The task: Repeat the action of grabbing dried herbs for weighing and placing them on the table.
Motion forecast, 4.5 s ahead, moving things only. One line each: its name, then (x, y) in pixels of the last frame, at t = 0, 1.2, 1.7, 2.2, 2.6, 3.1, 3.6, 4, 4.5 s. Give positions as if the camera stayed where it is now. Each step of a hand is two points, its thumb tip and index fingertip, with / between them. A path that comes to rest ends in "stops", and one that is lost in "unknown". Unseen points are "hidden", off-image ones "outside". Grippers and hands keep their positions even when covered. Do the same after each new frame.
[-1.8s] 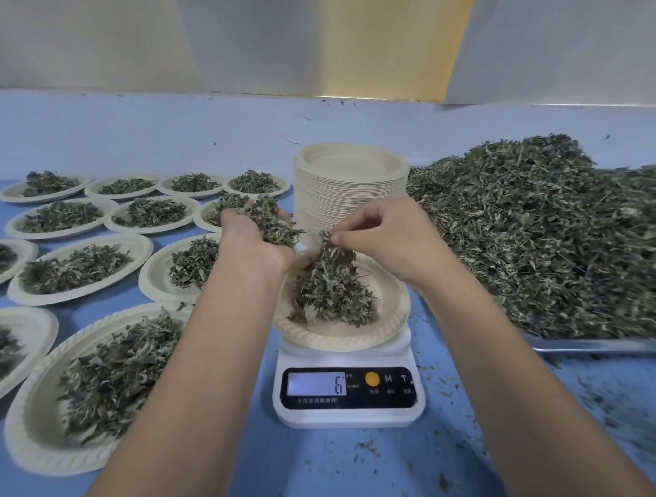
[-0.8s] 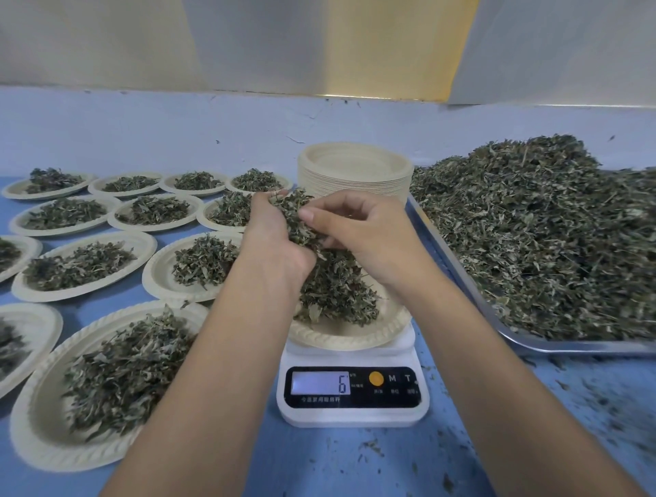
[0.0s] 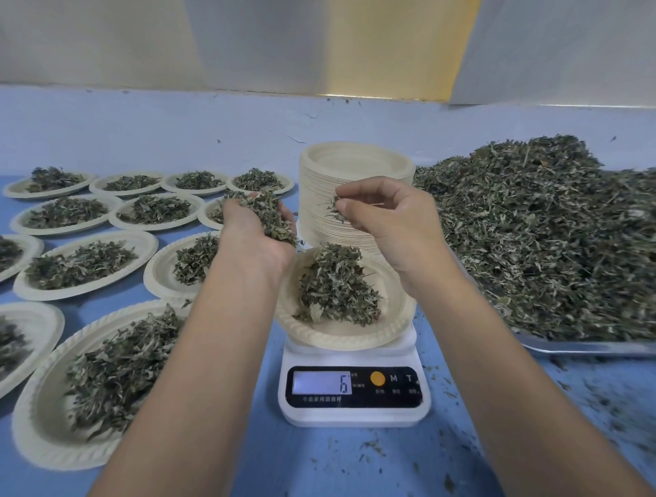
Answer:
paper plate with dried herbs: (346, 299) (346, 299) (346, 299) (346, 299) (346, 299) (346, 299) (346, 299) (341, 296) (285, 271)
handful of dried herbs: (266, 214) (378, 175) (521, 242) (519, 251) hidden hidden hidden hidden hidden
left hand: (246, 196)/(268, 195) (348, 154)/(385, 152) (523, 213)/(528, 222) (532, 202)/(520, 215) (523, 210)/(535, 211) (378, 168)/(405, 161) (274, 225)/(299, 219) (283, 244)/(291, 233) (244, 247)/(246, 225)
right hand: (336, 206)/(339, 193) (391, 171)/(395, 151) (547, 228)/(516, 206) (538, 225)/(527, 207) (514, 224)/(519, 198) (408, 215)/(401, 197) (401, 239)/(392, 224) (401, 242)/(391, 231) (351, 211)/(343, 203)

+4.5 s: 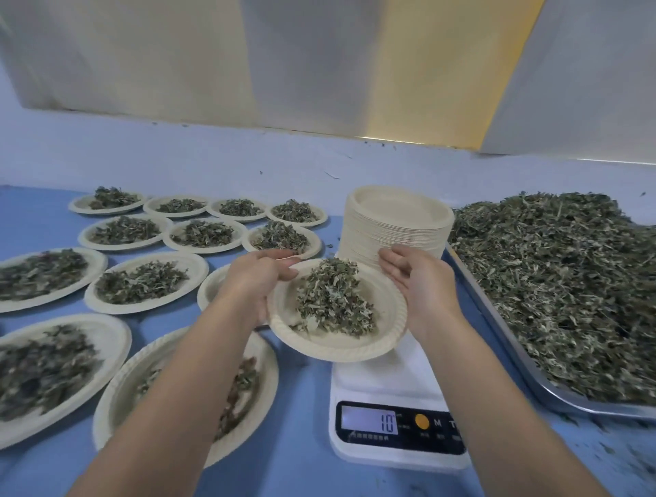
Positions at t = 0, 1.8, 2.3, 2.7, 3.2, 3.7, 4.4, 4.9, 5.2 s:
paper plate with dried herbs: (337, 308) hidden hidden (41, 227) stops
paper plate: (400, 209) (400, 209) (400, 209) (400, 209) (400, 209) (401, 201) (400, 201) (370, 187) (399, 213)
right hand: (395, 254)/(387, 246) (126, 226)/(119, 229) (132, 221)/(114, 219) (153, 228)/(133, 225) (281, 209)/(266, 206) (382, 213)/(370, 204) (395, 218)/(380, 213) (370, 243)/(353, 224) (448, 213)/(465, 180)

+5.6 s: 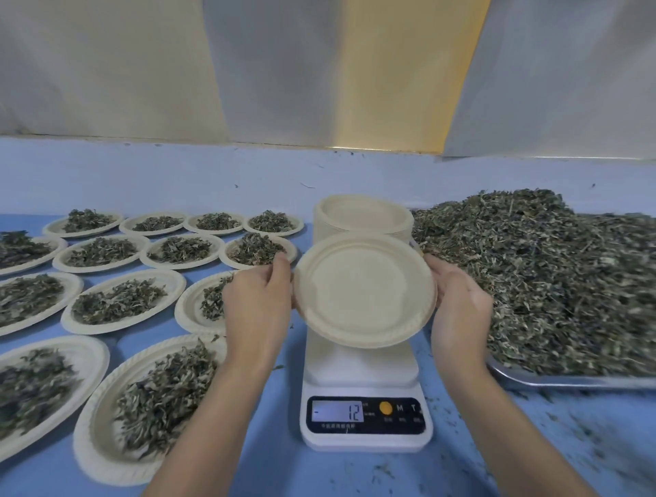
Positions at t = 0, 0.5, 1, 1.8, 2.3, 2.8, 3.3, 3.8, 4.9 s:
paper plate: (364, 289) (353, 332) (358, 334) stops
left hand: (276, 250)/(293, 289) (274, 292)/(284, 322) (259, 287)/(265, 324) (436, 247)/(465, 282) (445, 261)/(481, 291) (433, 254)/(469, 284) (447, 262)/(483, 292) (440, 257)/(472, 287) (437, 259)/(470, 291)
right hand: (443, 273)/(424, 253) (423, 310)/(399, 307) (431, 303)/(410, 297) (487, 316)/(462, 321) (551, 348)/(542, 367) (492, 312)/(470, 316) (522, 342)/(511, 362) (494, 289)/(485, 297) (453, 300)/(443, 283)

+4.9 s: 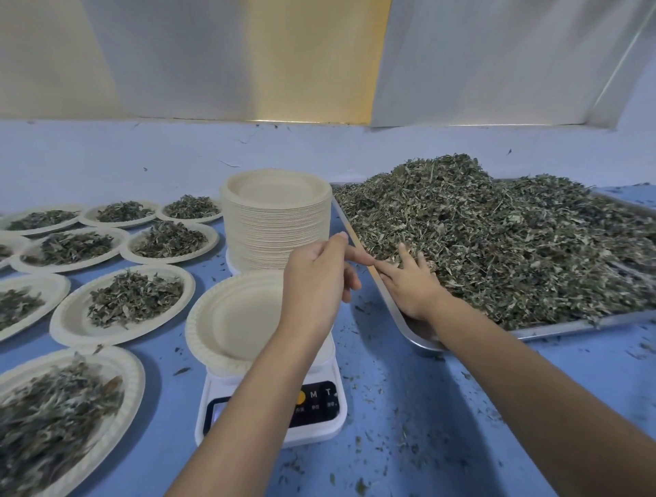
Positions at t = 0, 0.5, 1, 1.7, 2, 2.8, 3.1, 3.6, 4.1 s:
handful of dried herbs: hidden hidden (414, 262) (408, 249) (400, 235) (251, 266) (255, 280) (248, 271) (239, 273)
left hand: (343, 230)/(376, 261) (337, 233)/(369, 260) (352, 246)/(370, 248) (345, 247)/(357, 253) (340, 241)/(355, 246) (193, 227)/(234, 229) (221, 224)/(252, 240) (217, 233)/(231, 246) (181, 230)/(206, 242)
right hand: (380, 272)/(371, 256) (398, 271)/(390, 264) (425, 245)/(423, 239) (424, 244)/(413, 251) (415, 230)/(390, 230) (254, 244)/(235, 242) (242, 263)/(223, 252) (231, 287)/(221, 241) (238, 304)/(235, 253)

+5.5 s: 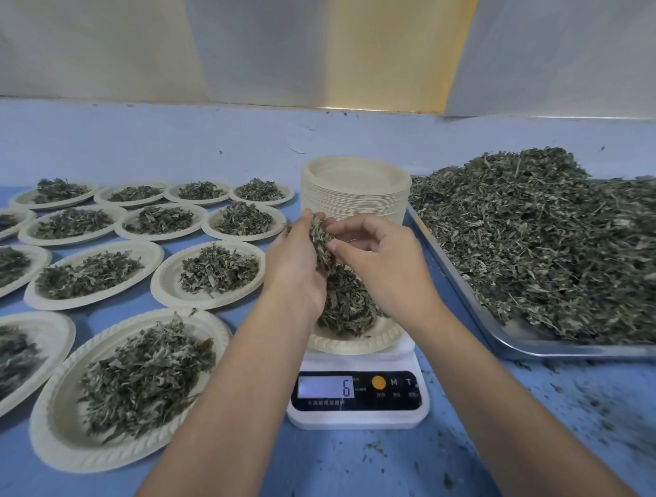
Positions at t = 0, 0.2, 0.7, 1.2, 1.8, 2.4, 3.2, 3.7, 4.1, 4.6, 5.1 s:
handful of dried herbs: (321, 244) (321, 242) (298, 245) (316, 245) (318, 246) (310, 245) (301, 239) (295, 237) (316, 233) (331, 233) (441, 218)
left hand: (309, 210)/(325, 215) (303, 212)/(318, 216) (280, 213)/(296, 215) (303, 212)/(317, 215) (297, 206)/(314, 210) (296, 206)/(312, 210) (282, 207)/(299, 209) (279, 207)/(297, 211) (309, 201)/(324, 199) (325, 199)/(339, 199) (446, 173)/(447, 197)
right hand: (324, 243)/(326, 229) (334, 236)/(333, 231) (361, 244)/(359, 246) (335, 234)/(333, 229) (336, 242)/(339, 234) (336, 236)/(336, 224) (337, 240)/(340, 229) (350, 237)/(344, 233) (317, 246)/(321, 219) (345, 226)/(343, 207) (460, 211)/(437, 199)

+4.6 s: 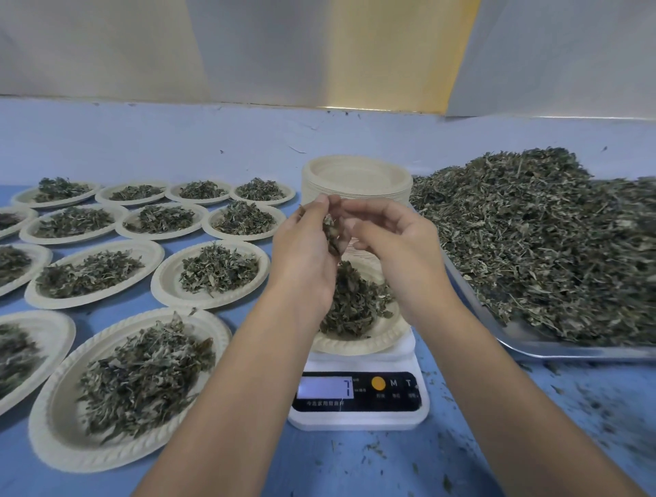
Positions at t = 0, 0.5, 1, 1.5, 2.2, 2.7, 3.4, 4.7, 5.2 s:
paper plate: (351, 305) (351, 305) (351, 305) (351, 305) (351, 305) (341, 298) (152, 241) outside outside
handful of dried herbs: (331, 233) (442, 218) hidden hidden hidden hidden hidden hidden hidden
left hand: (326, 198)/(340, 199) (447, 173)/(448, 197) (473, 199)/(492, 221) (408, 197)/(431, 199) (269, 242)/(294, 237) (277, 252)/(288, 247) (120, 229)/(125, 220) outside outside
right hand: (346, 226)/(344, 207) (461, 211)/(438, 199) (534, 241)/(526, 236) (446, 222)/(438, 199) (403, 251)/(383, 237) (397, 252)/(377, 237) (223, 206)/(196, 197) outside outside

